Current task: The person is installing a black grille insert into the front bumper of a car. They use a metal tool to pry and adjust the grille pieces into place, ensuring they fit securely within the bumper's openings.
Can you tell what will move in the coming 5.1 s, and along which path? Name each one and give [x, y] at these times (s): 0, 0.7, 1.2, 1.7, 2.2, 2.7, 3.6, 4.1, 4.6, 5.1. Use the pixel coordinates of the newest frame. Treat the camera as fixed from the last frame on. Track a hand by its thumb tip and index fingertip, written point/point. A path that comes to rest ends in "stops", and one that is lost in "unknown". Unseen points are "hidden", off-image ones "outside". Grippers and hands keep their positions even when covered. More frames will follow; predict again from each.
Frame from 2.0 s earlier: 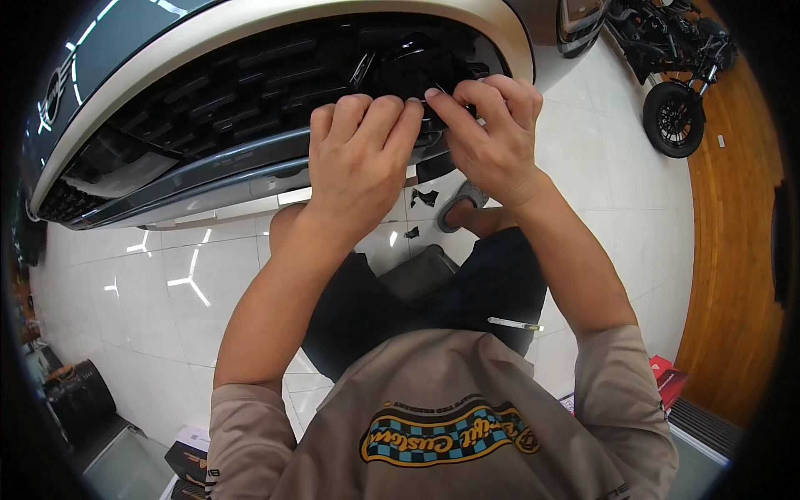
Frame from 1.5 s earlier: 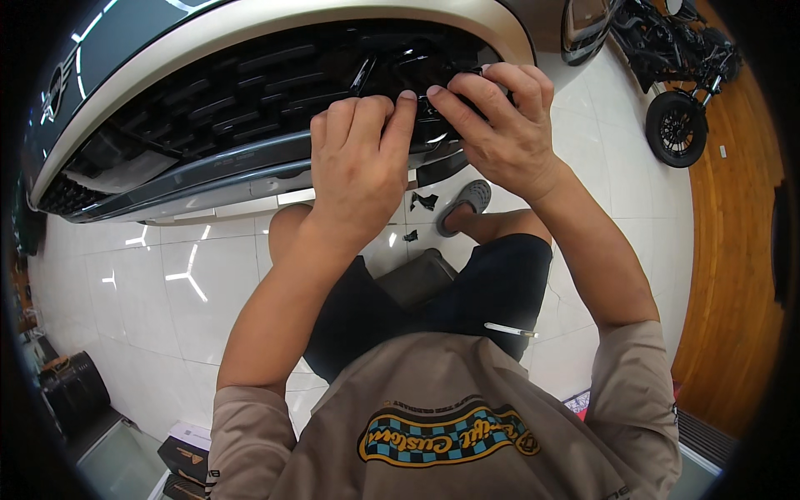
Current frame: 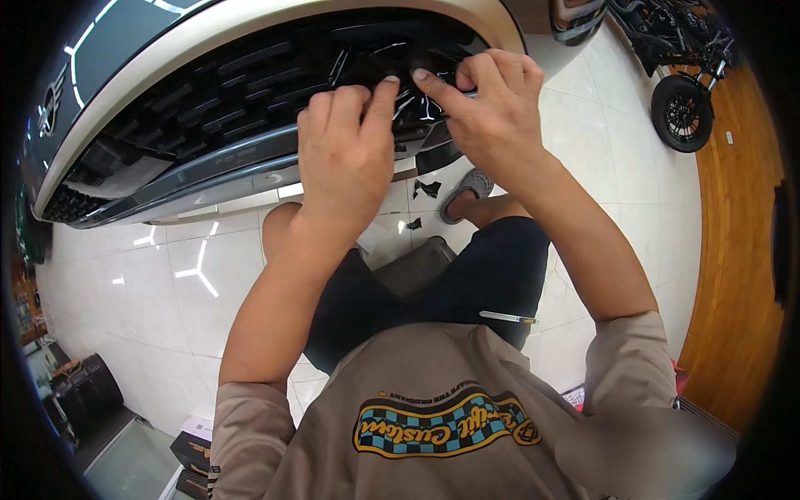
glossy black vinyl film piece: [395, 69] [390, 66] [387, 68] [388, 67] [389, 65] [390, 69] [376, 80] [378, 73] [368, 78] [361, 64]
left hand: [368, 127]/[394, 82] [370, 131]/[395, 87] [374, 131]/[399, 84] [371, 124]/[393, 87] [349, 121]/[371, 81] [333, 140]/[365, 101] [337, 130]/[351, 89] [353, 149]/[351, 95] [331, 142]/[334, 96] [351, 123]/[353, 80]
right hand: [446, 99]/[422, 80] [427, 119]/[409, 97] [438, 103]/[423, 81] [434, 99]/[414, 79] [433, 109]/[410, 84] [441, 113]/[413, 85] [391, 86]/[399, 90] [397, 112]/[402, 89] [408, 83]/[418, 75] [394, 65]/[413, 62]

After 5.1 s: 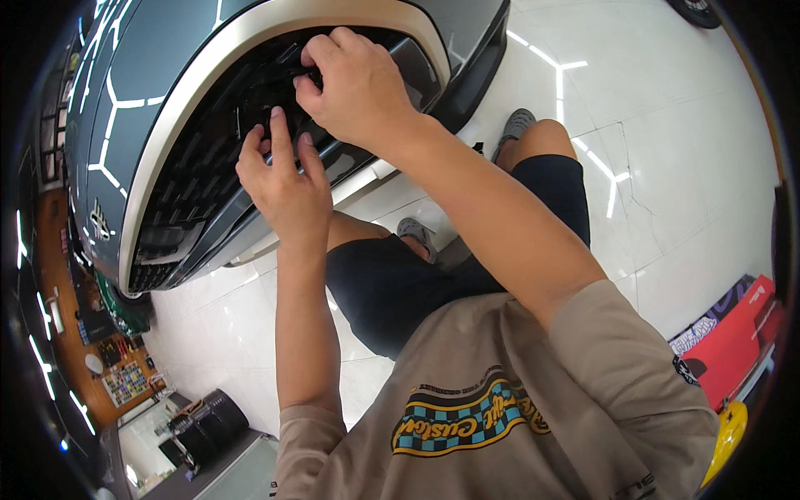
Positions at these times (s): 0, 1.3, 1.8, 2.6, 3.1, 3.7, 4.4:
left hand: [303, 139]/[277, 110] [351, 151]/[320, 107] [263, 106]/[235, 89] [295, 124]/[262, 101] [282, 129]/[255, 104] [293, 118]/[258, 83] [327, 131]/[284, 98]
right hand: [301, 78]/[314, 66] [300, 44]/[312, 40] [297, 60]/[289, 43] [318, 63]/[298, 45] [323, 78]/[298, 52] [313, 57]/[328, 46] [334, 83]/[332, 70]

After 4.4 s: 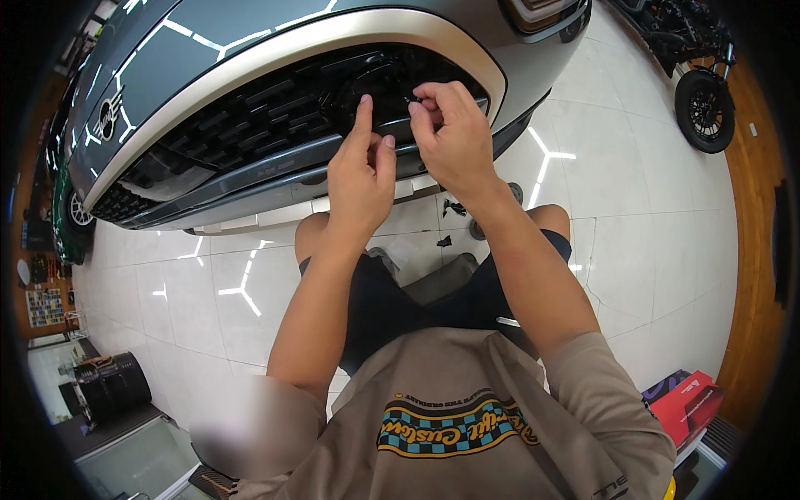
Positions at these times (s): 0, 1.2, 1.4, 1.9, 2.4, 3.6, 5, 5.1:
slim silver utility knife: [510, 322] [504, 325] [506, 324] [511, 329] [509, 326] hidden [531, 320] [531, 320]
glossy black vinyl film piece: [372, 90] [372, 94] [372, 94] [372, 94] [372, 94] [362, 82] [390, 80] [390, 80]
left hand: [387, 142]/[367, 97] [401, 156]/[376, 101] [397, 150]/[375, 101] [354, 127]/[332, 102] [389, 140]/[375, 108] [366, 86]/[288, 72] [336, 99]/[315, 68] [368, 133]/[361, 93]
right hand: [417, 107]/[420, 96] [511, 341]/[511, 327] [514, 336]/[514, 324] [521, 335]/[517, 326] [517, 334]/[515, 326] [390, 83]/[398, 93] [405, 69]/[427, 61] [434, 118]/[450, 109]

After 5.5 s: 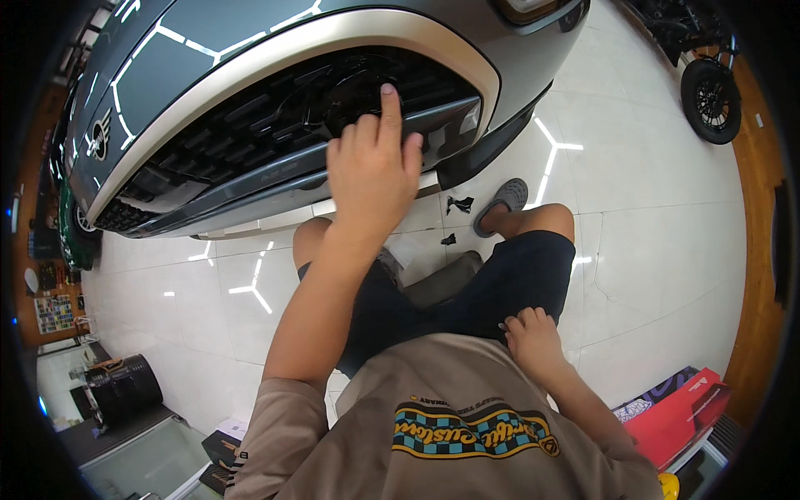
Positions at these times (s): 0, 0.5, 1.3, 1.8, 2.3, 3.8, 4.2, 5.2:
slim silver utility knife: [504, 326] [513, 239] [359, 104] [376, 100] [366, 101] [366, 96] [365, 97] [376, 93]
left hand: [410, 138]/[383, 86] [376, 115]/[400, 118] [439, 133]/[391, 85] [408, 107]/[431, 101] [405, 79]/[419, 72] [415, 83]/[434, 65] [413, 76]/[429, 62] [410, 78]/[427, 76]
right hand: [509, 335]/[509, 321] [516, 245]/[507, 228] [462, 116]/[409, 79] [470, 100]/[430, 76] [466, 99]/[428, 76] [468, 100]/[422, 71] [462, 99]/[421, 71] [470, 97]/[433, 69]

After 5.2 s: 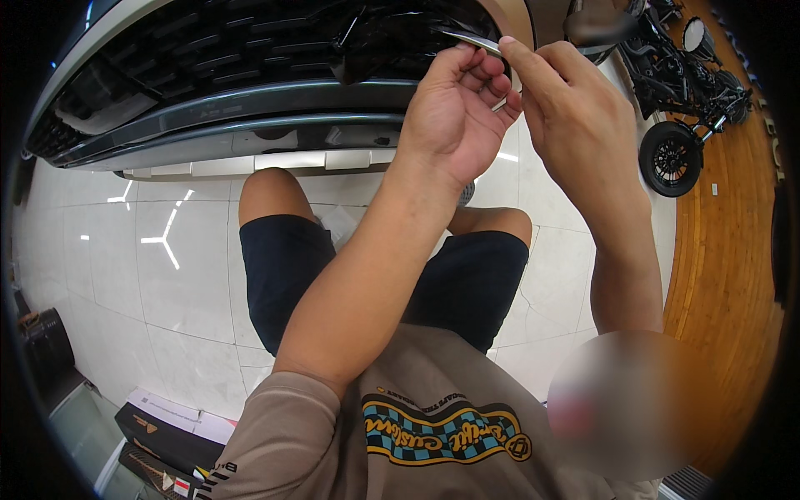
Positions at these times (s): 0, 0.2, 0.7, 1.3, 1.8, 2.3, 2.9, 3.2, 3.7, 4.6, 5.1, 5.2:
slim silver utility knife: [480, 43] [479, 41] [489, 44] [590, 62] [453, 120] [409, 77] [409, 53] [419, 58] [427, 58] [438, 61] [432, 64] [426, 66]
left hand: [463, 45]/[484, 50] [462, 43]/[480, 51] [464, 43]/[478, 58] [476, 52]/[501, 73] [364, 24]/[381, 7] [458, 25]/[451, 18] [482, 24]/[476, 13] [484, 13]/[474, 4] [487, 14]/[473, 5] [485, 14]/[472, 4] [490, 18]/[477, 12] [488, 16]/[473, 12]
right hand: [526, 91]/[509, 48] [526, 94]/[512, 56] [531, 101]/[528, 64] [647, 128]/[628, 83] [469, 158]/[468, 130] [418, 120]/[424, 86] [426, 98]/[429, 64] [429, 112]/[440, 71] [440, 107]/[452, 68] [453, 99]/[454, 63] [446, 109]/[452, 75] [434, 108]/[438, 78]

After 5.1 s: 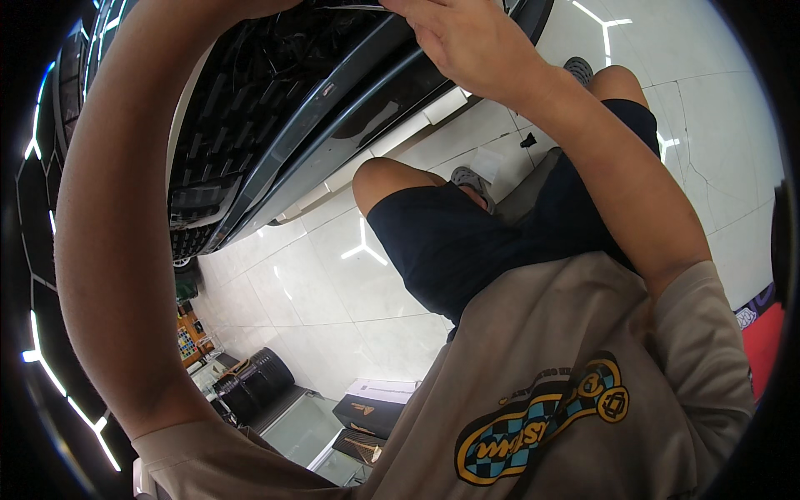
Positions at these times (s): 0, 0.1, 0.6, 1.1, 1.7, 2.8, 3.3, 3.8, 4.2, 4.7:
slim silver utility knife: [362, 7] [364, 11] [371, 29] [363, 42] [355, 54] [331, 98] [449, 162] [489, 63] [379, 36] [350, 45]
glossy black vinyl film piece: [305, 27] [304, 27] [305, 29] [317, 27] [311, 33] [316, 53] [298, 38] [335, 37] [329, 32] [328, 36]
left hand: outside outside outside outside outside outside [455, 57]/[456, 41] [326, 59]/[319, 65] [327, 64]/[329, 65] [325, 66]/[331, 64]
right hand: [416, 24]/outside [409, 31]/[387, 8] [400, 53]/[385, 34] [376, 67]/[372, 49] [359, 83]/[361, 66] [322, 115]/[327, 111] [452, 180]/[451, 173] [518, 96]/[499, 80] [428, 41]/[412, 25] [411, 35]/[362, 27]

